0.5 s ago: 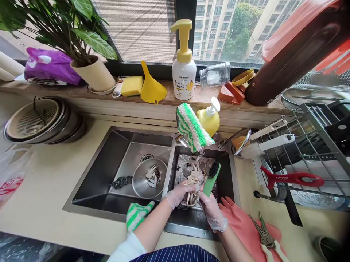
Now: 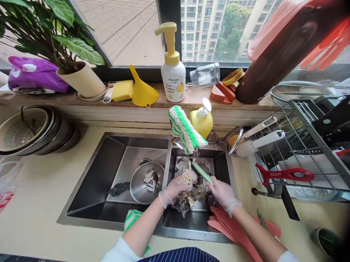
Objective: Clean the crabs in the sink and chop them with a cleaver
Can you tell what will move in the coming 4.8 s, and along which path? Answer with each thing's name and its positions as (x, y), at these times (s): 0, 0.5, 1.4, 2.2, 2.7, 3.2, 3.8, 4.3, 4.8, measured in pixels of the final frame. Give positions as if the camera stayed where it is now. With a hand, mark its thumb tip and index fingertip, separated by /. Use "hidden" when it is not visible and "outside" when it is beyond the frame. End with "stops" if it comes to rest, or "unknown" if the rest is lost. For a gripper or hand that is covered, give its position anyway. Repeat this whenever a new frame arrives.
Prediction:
green scrub brush: (202, 173) (198, 172) (199, 171) (216, 169) (202, 172) (208, 180) (213, 174) (210, 166) (216, 167)
pale crab body with legs: (188, 180) (184, 179) (184, 175) (194, 169) (193, 170) (191, 168) (192, 174) (190, 171) (188, 169)
left hand: (192, 188)/(192, 178) (188, 183)/(187, 176) (189, 182)/(189, 173) (198, 179)/(198, 171) (200, 176)/(200, 168) (196, 178)/(198, 170) (193, 191)/(195, 177) unknown
right hand: (209, 184)/(211, 185) (210, 181)/(204, 172) (207, 179)/(203, 170) (223, 184)/(221, 174) (214, 190)/(211, 180) (216, 196)/(213, 185) (221, 190)/(218, 179) (218, 178)/(215, 170) (224, 180)/(219, 171)

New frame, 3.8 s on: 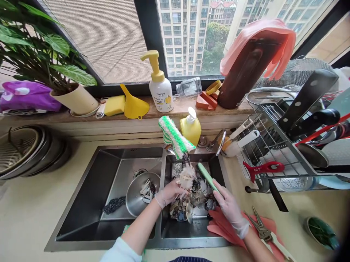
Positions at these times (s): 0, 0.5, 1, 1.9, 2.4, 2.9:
green scrub brush: (207, 177) (203, 169) (209, 169) (204, 173) (201, 170) hidden
pale crab body with legs: (187, 179) (185, 177) (183, 175) (184, 177) (180, 186) (182, 173)
right hand: (215, 191)/(212, 181) (212, 180)/(208, 172) (217, 182)/(212, 173) (215, 182)/(211, 175) (207, 181)/(204, 174) unknown

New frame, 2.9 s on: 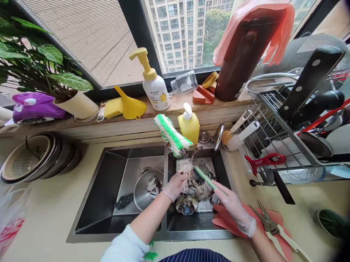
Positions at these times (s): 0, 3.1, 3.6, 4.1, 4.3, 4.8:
green scrub brush: hidden (231, 197) (231, 195) (226, 187) (209, 185) (192, 168)
pale crab body with legs: (185, 169) (150, 188) stops
pale crab body with legs: (202, 191) (202, 191) (201, 184) (201, 174) (190, 178) (178, 177)
left hand: (191, 175)/(190, 168) (198, 190)/(200, 187) unknown

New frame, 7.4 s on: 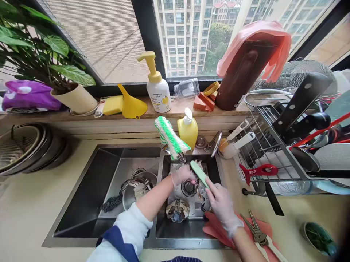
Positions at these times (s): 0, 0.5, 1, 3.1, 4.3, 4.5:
green scrub brush: (200, 174) (188, 179) (207, 187) (211, 189) (204, 183) (197, 174)
pale crab body with legs: (193, 177) (186, 176) (189, 174) (199, 172) (189, 169) (189, 171)
left hand: (197, 183)/(199, 175) (189, 185)/(190, 178) (192, 188)/(196, 173) (200, 179)/(203, 180) (186, 172)/(186, 186) unknown
right hand: (208, 193)/(206, 182) (199, 194)/(196, 185) (213, 202)/(209, 190) (216, 206)/(212, 195) (209, 196)/(204, 185) (208, 194)/(203, 184)

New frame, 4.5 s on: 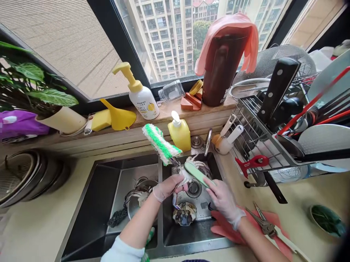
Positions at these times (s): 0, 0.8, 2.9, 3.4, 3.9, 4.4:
green scrub brush: (196, 174) (203, 171) (213, 202) (218, 203) (208, 199) (190, 183)
pale crab body with legs: (187, 173) (182, 181) hidden (143, 205) stops
brown crab top shell: (184, 214) (184, 214) (184, 214) (183, 203) (182, 193) (181, 184)
right hand: (209, 193)/(204, 183) (209, 185)/(205, 175) (220, 216)/(219, 205) (225, 217)/(223, 206) (216, 212)/(213, 202) (199, 194)/(196, 185)

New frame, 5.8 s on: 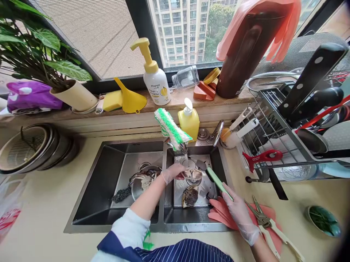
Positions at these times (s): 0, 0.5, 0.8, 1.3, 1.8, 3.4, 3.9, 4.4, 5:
green scrub brush: (217, 181) (201, 181) (209, 175) (218, 182) (218, 185) (219, 186) (218, 187) (207, 184) (216, 175)
brown crab top shell: (191, 175) (187, 169) (189, 169) (191, 165) (184, 161) (152, 186) stops
brown crab top shell: (190, 196) (190, 196) (190, 196) (190, 196) (190, 196) (190, 196) (191, 189) (189, 171) (190, 167)
left hand: (189, 168)/(188, 170) (187, 174)/(190, 179) (189, 175)/(192, 180) (185, 163)/(186, 160) (177, 165)/(179, 159) unknown
right hand: (223, 191)/(221, 183) (209, 195)/(207, 184) (215, 187)/(213, 179) (226, 195)/(224, 186) (225, 199)/(223, 190) (227, 199)/(225, 190) (229, 198)/(222, 200) (214, 196)/(212, 186) (221, 183)/(219, 179)

